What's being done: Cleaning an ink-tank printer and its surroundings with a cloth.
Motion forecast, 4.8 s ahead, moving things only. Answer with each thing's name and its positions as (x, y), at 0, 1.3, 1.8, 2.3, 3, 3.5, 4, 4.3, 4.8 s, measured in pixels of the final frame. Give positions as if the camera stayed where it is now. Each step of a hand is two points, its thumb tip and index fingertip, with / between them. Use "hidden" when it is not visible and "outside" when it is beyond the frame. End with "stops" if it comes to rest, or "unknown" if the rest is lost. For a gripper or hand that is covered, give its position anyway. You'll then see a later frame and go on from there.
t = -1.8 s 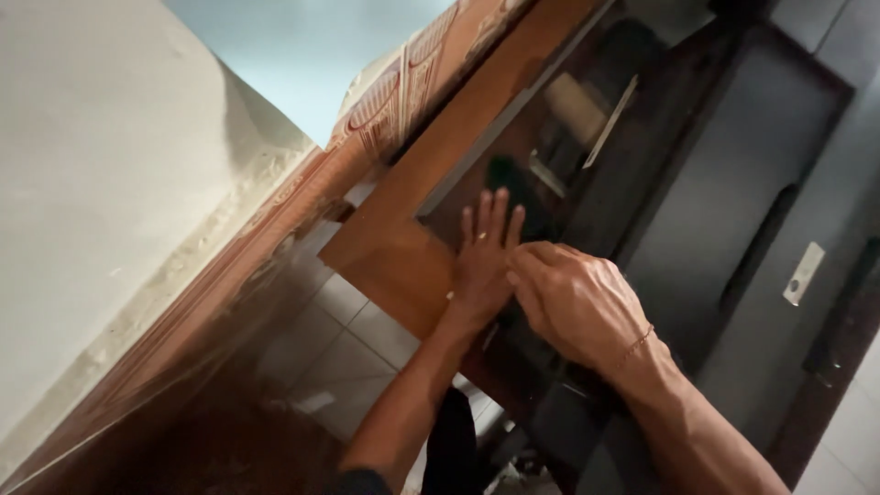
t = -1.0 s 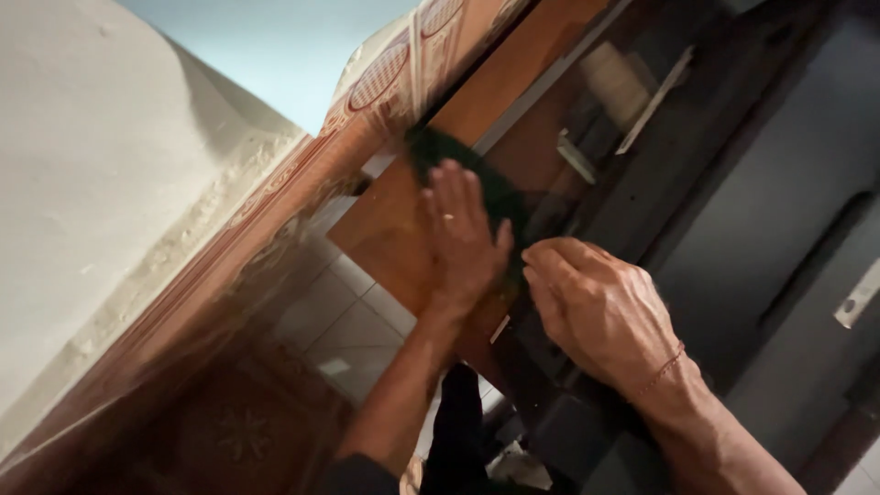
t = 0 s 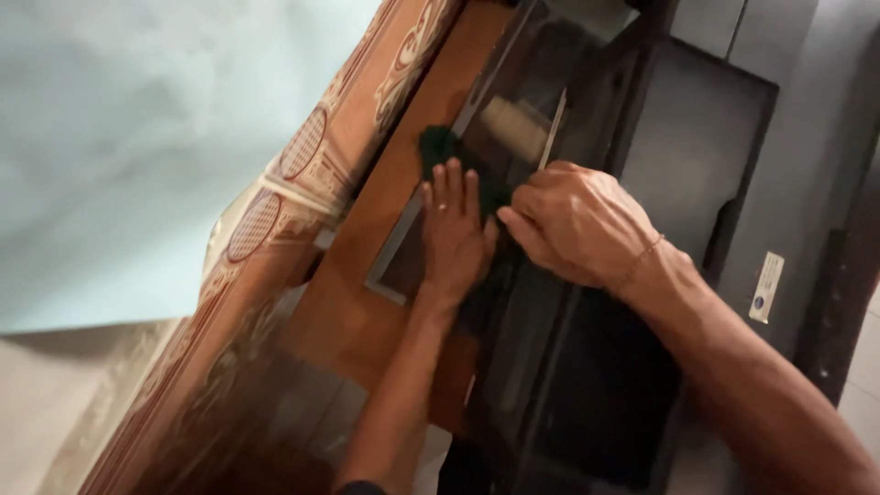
dark green cloth: (462, 176) (517, 91) (447, 107) (408, 201) (483, 374) (257, 215) (274, 152) (465, 348) (776, 423)
light blue sheet of paper: (151, 151) (151, 151) (151, 151) (151, 151) (151, 151) (151, 151) (151, 151) (477, 83) (629, 226)
left hand: (491, 218)/(469, 171) (524, 162)/(533, 108) (464, 155)/(437, 107) (430, 236)/(401, 195) (512, 480)/(450, 351) (331, 411)/(270, 326) (246, 236)/(111, 232) (398, 330)/(383, 302) (741, 438)/(676, 357)
right hand: (505, 218)/(532, 222) (547, 113)/(556, 126) (556, 116)/(558, 133) (559, 127)/(550, 121) (502, 348)/(449, 283) (321, 277)/(251, 220) (305, 206)/(264, 118) (523, 241)/(457, 218) (754, 386)/(775, 355)

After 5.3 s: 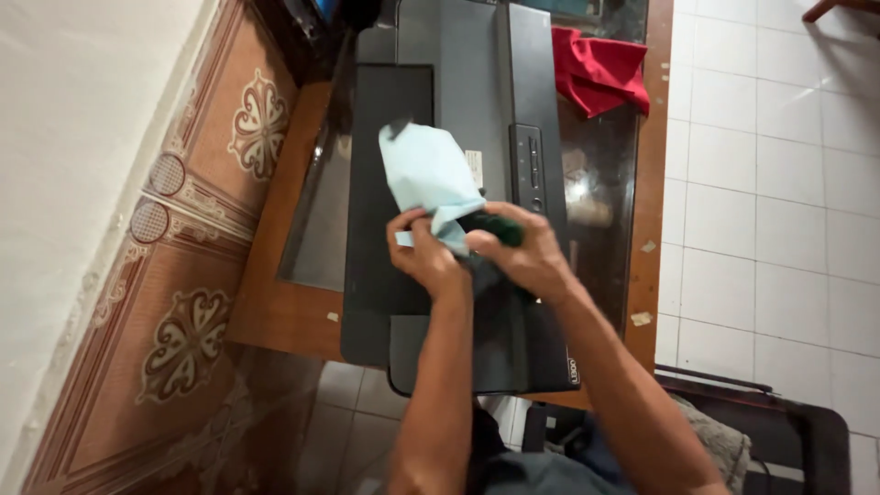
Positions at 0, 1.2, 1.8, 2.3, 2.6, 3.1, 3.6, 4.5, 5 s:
dark green cloth: (495, 227) (492, 169) (484, 178) (723, 134) (495, 153) (490, 42) (500, 19) (425, 24) (484, 4)
light blue sheet of paper: (429, 182) (470, 204) (470, 205) (695, 89) (701, 91) hidden hidden hidden hidden
left hand: (422, 215)/(417, 205) (466, 207)/(468, 201) (461, 198)/(452, 195) (502, 181)/(470, 153) (486, 170)/(466, 147) (531, 124)/(495, 96) (542, 123)/(502, 87) (522, 107)/(476, 82) (522, 100)/(475, 76)
right hand: (472, 238)/(476, 214) (488, 206)/(497, 172) (490, 219)/(493, 183) (721, 101)/(763, 93) (497, 208)/(494, 169) (487, 87)/(497, 58) (494, 54)/(505, 27) (439, 59)/(433, 28) (471, 35)/(473, 11)

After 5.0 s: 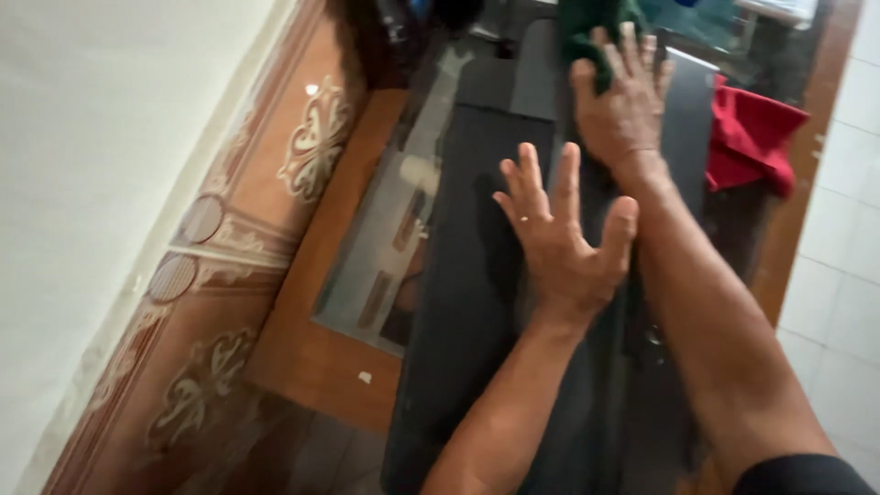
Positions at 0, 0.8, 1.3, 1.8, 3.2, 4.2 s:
dark green cloth: (600, 39) (664, 128) (637, 194) (619, 132) (577, 125) (559, 164)
left hand: (635, 207)/(571, 152) (650, 221)/(608, 192) (654, 212)/(609, 185) (649, 209)/(606, 175) (532, 202)/(514, 169) (529, 237)/(523, 203)
right hand: (570, 77)/(582, 45) (644, 169)/(672, 129) (608, 275)/(627, 224) (604, 204)/(621, 158) (560, 186)/(582, 139) (533, 206)/(567, 163)

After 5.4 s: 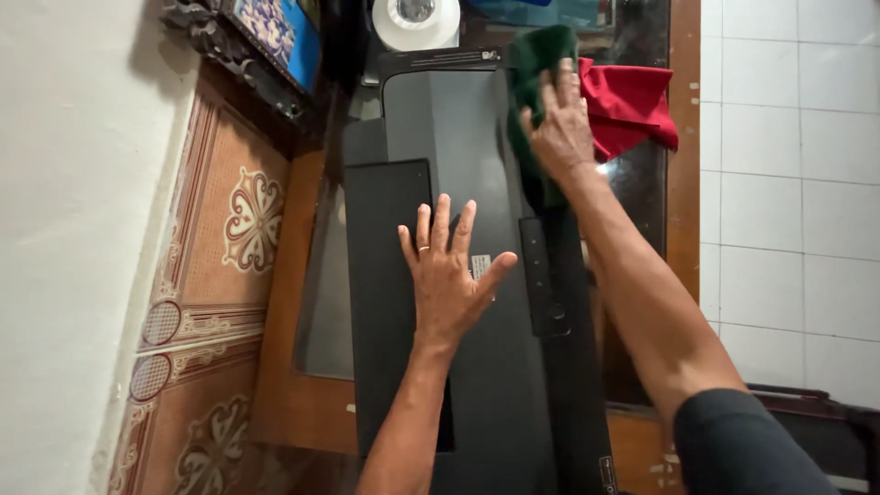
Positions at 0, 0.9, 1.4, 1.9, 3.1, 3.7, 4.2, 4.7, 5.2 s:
dark green cloth: (542, 96) (499, 282) (409, 329) (394, 279) (383, 236) (356, 182) (304, 228) (352, 214) (369, 140)
left hand: (516, 258)/(468, 204) (489, 255)/(461, 211) (376, 324)/(363, 287) (378, 311)/(379, 278) (385, 244)/(389, 221) (379, 201)/(373, 178) (342, 261)/(320, 228) (383, 251)/(368, 220) (398, 185)/(386, 148)
right hand: (523, 117)/(543, 78) (501, 328)/(489, 277) (434, 393)/(402, 352) (399, 336)/(387, 308) (312, 230)/(311, 212) (312, 212)/(310, 206) (303, 209)/(304, 203) (307, 209)/(312, 207) (305, 209)/(303, 204)

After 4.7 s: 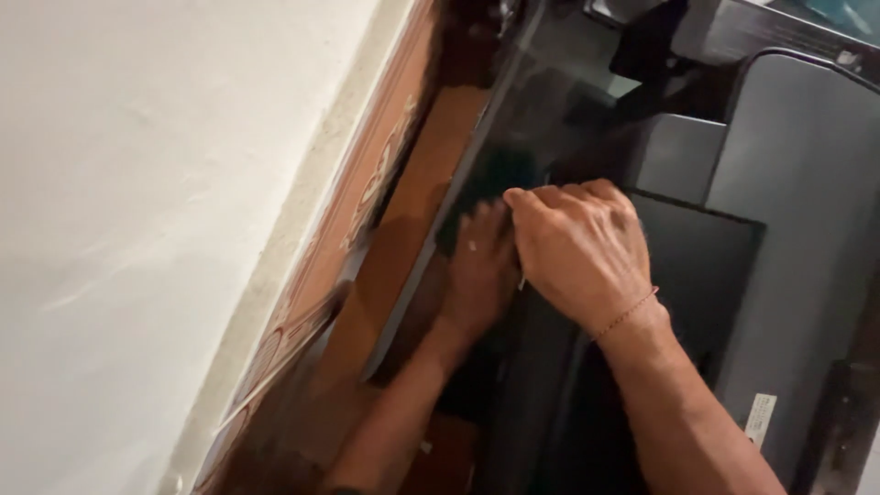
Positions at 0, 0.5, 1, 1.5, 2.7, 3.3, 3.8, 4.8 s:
dark green cloth: (488, 195) (538, 106) (438, 153) (462, 238) (497, 336) (501, 353) (463, 423) (371, 385)
left hand: (513, 253)/(510, 210) (551, 175)/(555, 124) (452, 209)/(460, 168) (498, 291)/(490, 252) (515, 376)/(532, 347) (508, 396)/(530, 370) (477, 467)/(489, 443) (406, 413)/(396, 388)
right hand: (521, 208)/(518, 202) (519, 208)/(507, 194) (531, 227)/(523, 215) (550, 224)/(538, 209) (532, 359)/(530, 341) (544, 365)/(536, 345) outside/(499, 475) (497, 480)/(501, 465)

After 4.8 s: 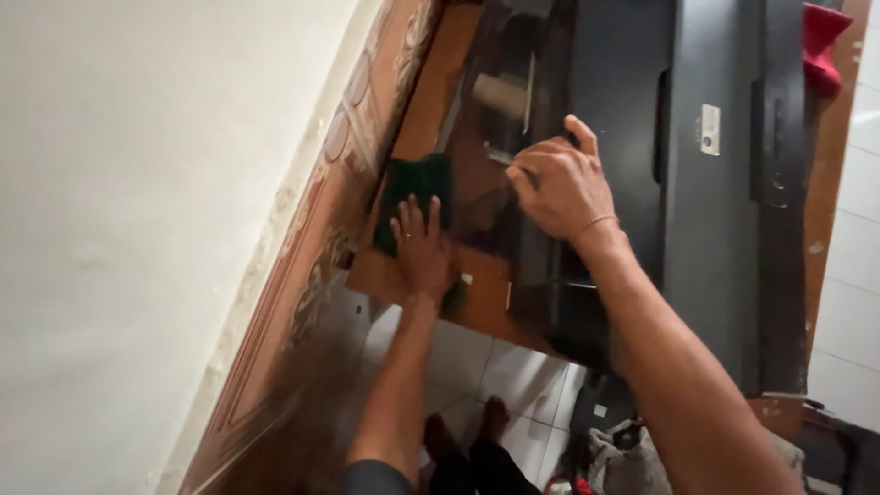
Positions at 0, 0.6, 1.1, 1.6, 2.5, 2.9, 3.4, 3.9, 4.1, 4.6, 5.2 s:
dark green cloth: (414, 199) (420, 178) (451, 140) (440, 146) (572, 207) (641, 171) (634, 120) (676, 139) (645, 241) (691, 235) (707, 162)
left hand: (442, 232)/(434, 198) (450, 216)/(447, 178) (474, 180)/(477, 142) (459, 190)/(467, 156) (523, 174)/(555, 153) (644, 211)/(588, 154) (609, 192)/(559, 171) (589, 192)/(563, 173) (597, 197)/(573, 161) (638, 207)/(594, 146) (660, 173)/(602, 114)
right hand: (513, 168)/(516, 171) (514, 155)/(517, 154) (520, 138)/(526, 151) (520, 134)/(528, 153) (555, 163)/(569, 102) (613, 177)/(628, 126) (649, 125)/(644, 85) (705, 127)/(705, 101) (658, 230)/(658, 196) (690, 246)/(704, 208) (710, 159)/(723, 142)

